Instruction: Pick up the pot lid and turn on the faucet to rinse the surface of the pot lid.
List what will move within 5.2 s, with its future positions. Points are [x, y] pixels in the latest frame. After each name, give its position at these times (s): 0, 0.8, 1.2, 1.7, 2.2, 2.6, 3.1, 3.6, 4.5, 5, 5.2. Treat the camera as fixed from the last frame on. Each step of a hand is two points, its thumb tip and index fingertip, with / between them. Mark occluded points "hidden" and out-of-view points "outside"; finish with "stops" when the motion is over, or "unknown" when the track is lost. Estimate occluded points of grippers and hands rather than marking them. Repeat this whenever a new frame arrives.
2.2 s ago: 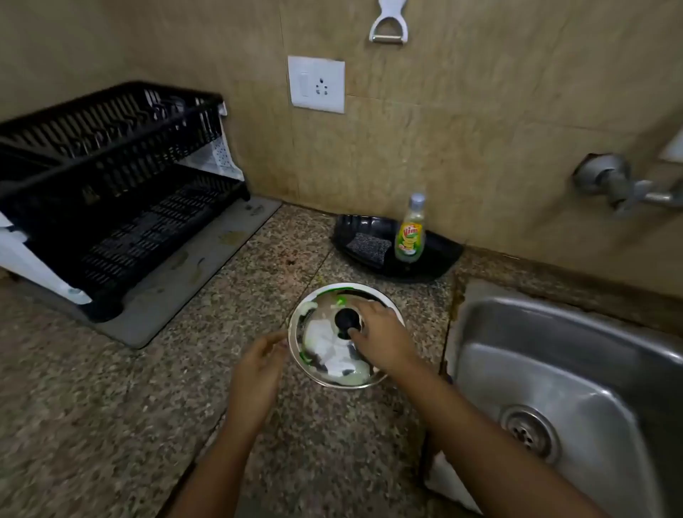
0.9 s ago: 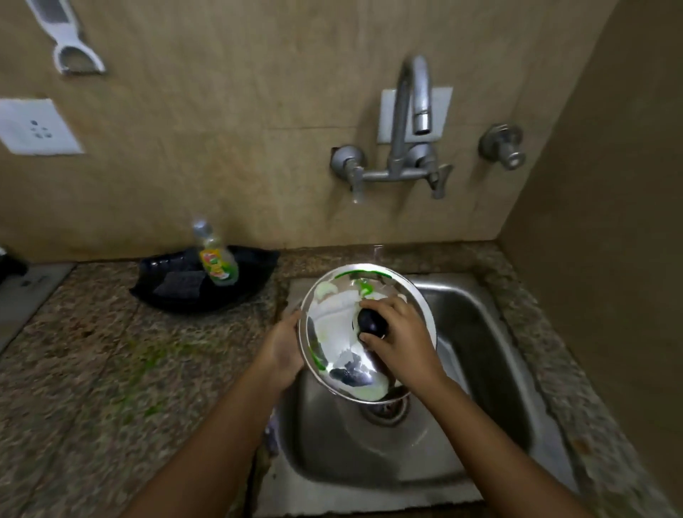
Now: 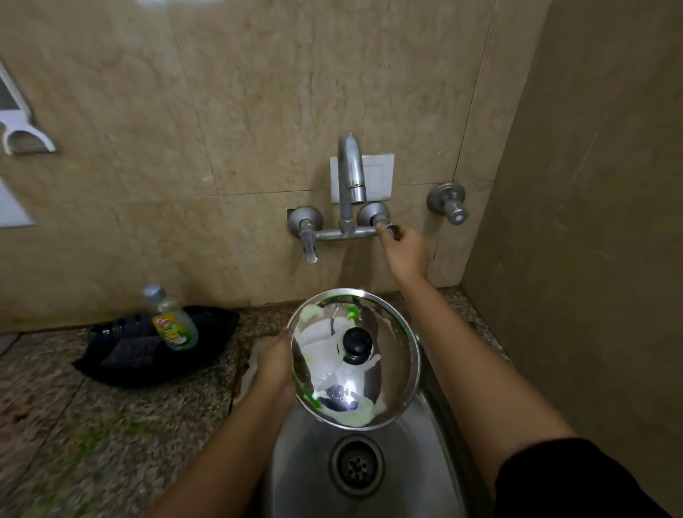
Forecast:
steel pot lid with black knob: [353, 358] [356, 368] [360, 369] [358, 369] [366, 342] [347, 354] [358, 338] [363, 364] [352, 349] [353, 348] [358, 345]
left hand: [300, 330]/[317, 335] [299, 337]/[317, 341] [301, 334]/[319, 341] [299, 329]/[318, 338] [303, 320]/[321, 330] [290, 329]/[300, 335] [305, 321]/[312, 333] [311, 323]/[324, 328] [296, 305]/[311, 315] [295, 303]/[310, 313] [300, 301]/[317, 310]
right hand: [378, 223]/[380, 242] [327, 335]/[341, 308] [335, 321]/[352, 300] [318, 341]/[327, 312] [316, 381]/[306, 360] [367, 329]/[364, 305] [340, 375]/[324, 345] [349, 315]/[337, 300] [368, 286]/[364, 281] [391, 226]/[384, 246] [396, 225]/[386, 246]

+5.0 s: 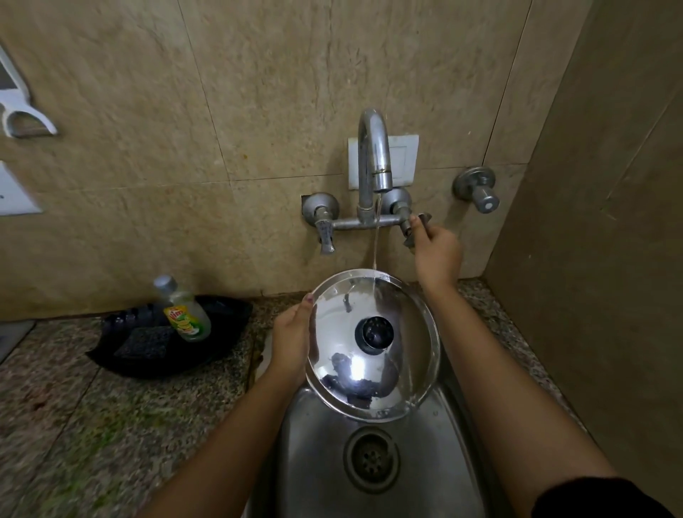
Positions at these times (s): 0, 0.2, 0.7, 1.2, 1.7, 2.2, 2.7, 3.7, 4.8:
steel pot lid with black knob: [372, 345] [378, 342] [374, 344] [383, 360] [378, 363] [381, 347] [343, 335] [370, 319] [360, 368]
left hand: [311, 296]/[327, 307] [316, 294]/[334, 305] [316, 294]/[333, 307] [327, 307]/[345, 314] [319, 307]/[333, 323] [315, 296]/[333, 311] [282, 310]/[297, 319] [309, 294]/[326, 303] [307, 321]/[323, 336]
right hand: [415, 214]/[407, 236] [421, 213]/[408, 235] [358, 293]/[359, 270] [338, 316]/[331, 284] [342, 293]/[331, 281] [378, 275]/[370, 276] [386, 336]/[385, 303] [366, 288]/[369, 276] [332, 406]/[317, 369]

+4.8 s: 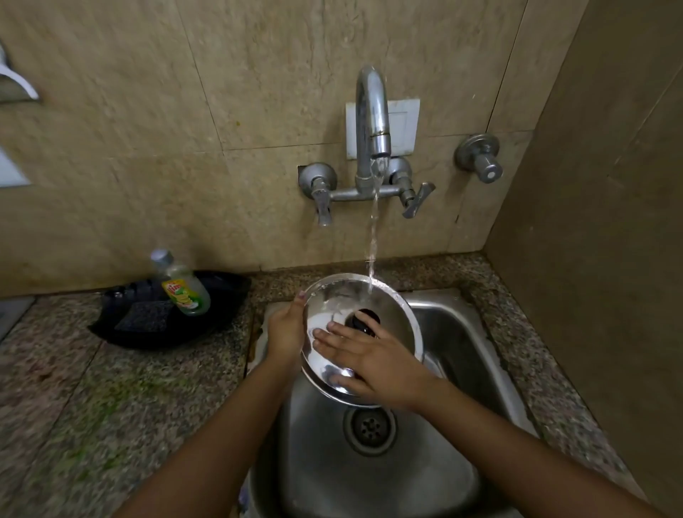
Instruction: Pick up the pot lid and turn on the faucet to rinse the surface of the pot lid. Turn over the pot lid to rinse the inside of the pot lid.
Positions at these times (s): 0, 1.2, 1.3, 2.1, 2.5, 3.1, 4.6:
steel pot lid with black knob: [359, 339] [366, 372] [372, 358] [377, 349] [363, 348] [381, 363] [380, 370]
left hand: [305, 294]/[322, 308] [310, 348]/[330, 353] [314, 337]/[334, 344] [322, 321]/[340, 330] [312, 320]/[328, 332] [347, 347]/[345, 340] [349, 339]/[361, 337]
right hand: [331, 375]/[315, 339] [349, 336]/[356, 303] [334, 355]/[331, 320] [373, 329]/[386, 296] [382, 353]/[383, 318] [390, 310]/[394, 293] [340, 311]/[336, 311]

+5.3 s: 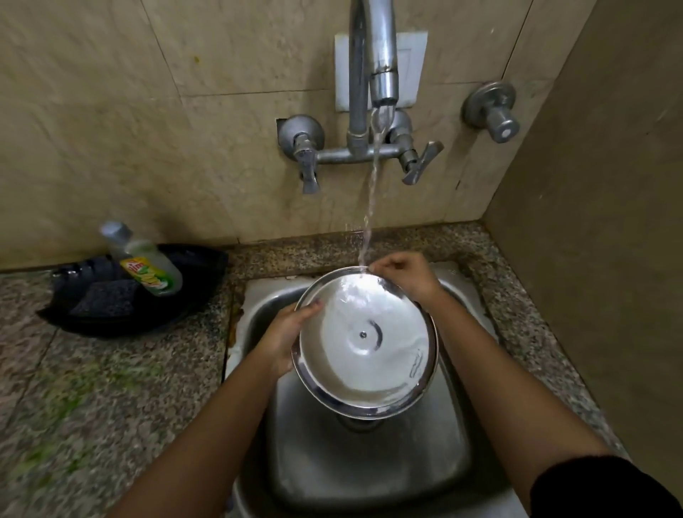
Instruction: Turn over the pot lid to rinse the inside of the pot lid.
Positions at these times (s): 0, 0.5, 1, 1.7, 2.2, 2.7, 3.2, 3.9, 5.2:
steel pot lid with black knob: [365, 342] [359, 340] [364, 344] [364, 343] [362, 335] [364, 352] [365, 343] [353, 332] [347, 354]
left hand: [324, 304]/[331, 305] [321, 303]/[327, 300] [326, 307]/[335, 306] [332, 301]/[340, 298] [326, 285]/[335, 289] [338, 278]/[353, 287] [326, 280]/[340, 285] [296, 297]/[316, 300] [295, 339]/[304, 340]
right hand: [370, 270]/[367, 267] [368, 266]/[363, 256] [375, 267]/[371, 261] [360, 269]/[353, 260] [373, 260]/[371, 257] [339, 275]/[337, 272] [344, 264]/[346, 265] [371, 300]/[395, 263] [381, 368]/[369, 359]

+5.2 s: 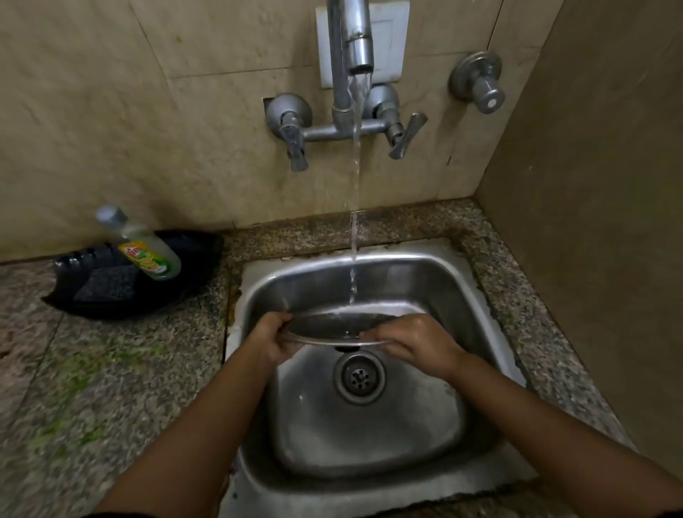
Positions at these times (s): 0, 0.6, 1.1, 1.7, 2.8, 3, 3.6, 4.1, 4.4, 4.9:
steel pot lid with black knob: [341, 328] [354, 283] [354, 304] [355, 303] [349, 300] [346, 300] [335, 275] [359, 281] [356, 265] [338, 257]
left hand: [292, 316]/[301, 317] [298, 256]/[315, 262] [303, 255]/[320, 264] [316, 250]/[329, 262] [320, 253]/[324, 266] [312, 249]/[320, 263] [269, 261]/[297, 267] [311, 247]/[329, 268] [320, 229]/[328, 260] [280, 224]/[301, 242]
right hand: [373, 338]/[362, 331] [391, 227]/[388, 243] [354, 221]/[361, 237] [326, 237]/[319, 232] [336, 230]/[351, 242] [331, 232]/[344, 241] [302, 309]/[289, 281] [376, 316]/[356, 298] [392, 264]/[387, 258] [371, 239]/[362, 249]

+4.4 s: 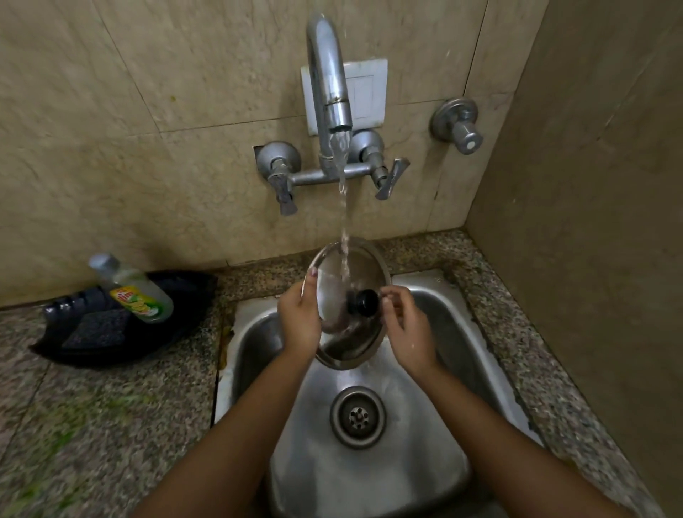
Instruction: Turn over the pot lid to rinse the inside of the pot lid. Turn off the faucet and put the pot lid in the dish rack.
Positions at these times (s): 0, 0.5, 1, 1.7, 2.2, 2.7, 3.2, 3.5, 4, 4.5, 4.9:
steel pot lid with black knob: [348, 303] [330, 296] [347, 335] [333, 347] [334, 339] [322, 316] [333, 344] [354, 337] [355, 285] [325, 303] [330, 328]
left hand: [311, 268]/[320, 299] [271, 265]/[293, 283] [302, 277]/[317, 299] [311, 289]/[316, 307] [304, 272]/[301, 302] [256, 289]/[273, 297] [259, 309]/[299, 311] [293, 293]/[315, 301] [294, 250]/[318, 261] [272, 263]/[295, 273] [276, 310]/[297, 305]
right hand: [385, 300]/[380, 294] [362, 277]/[354, 287] [322, 267]/[307, 252] [320, 281]/[319, 281] [315, 276]/[327, 276] [359, 330]/[339, 303] [350, 311]/[343, 282] [373, 307]/[374, 283] [375, 193]/[387, 176] [376, 191]/[391, 160] [361, 382]/[340, 347]

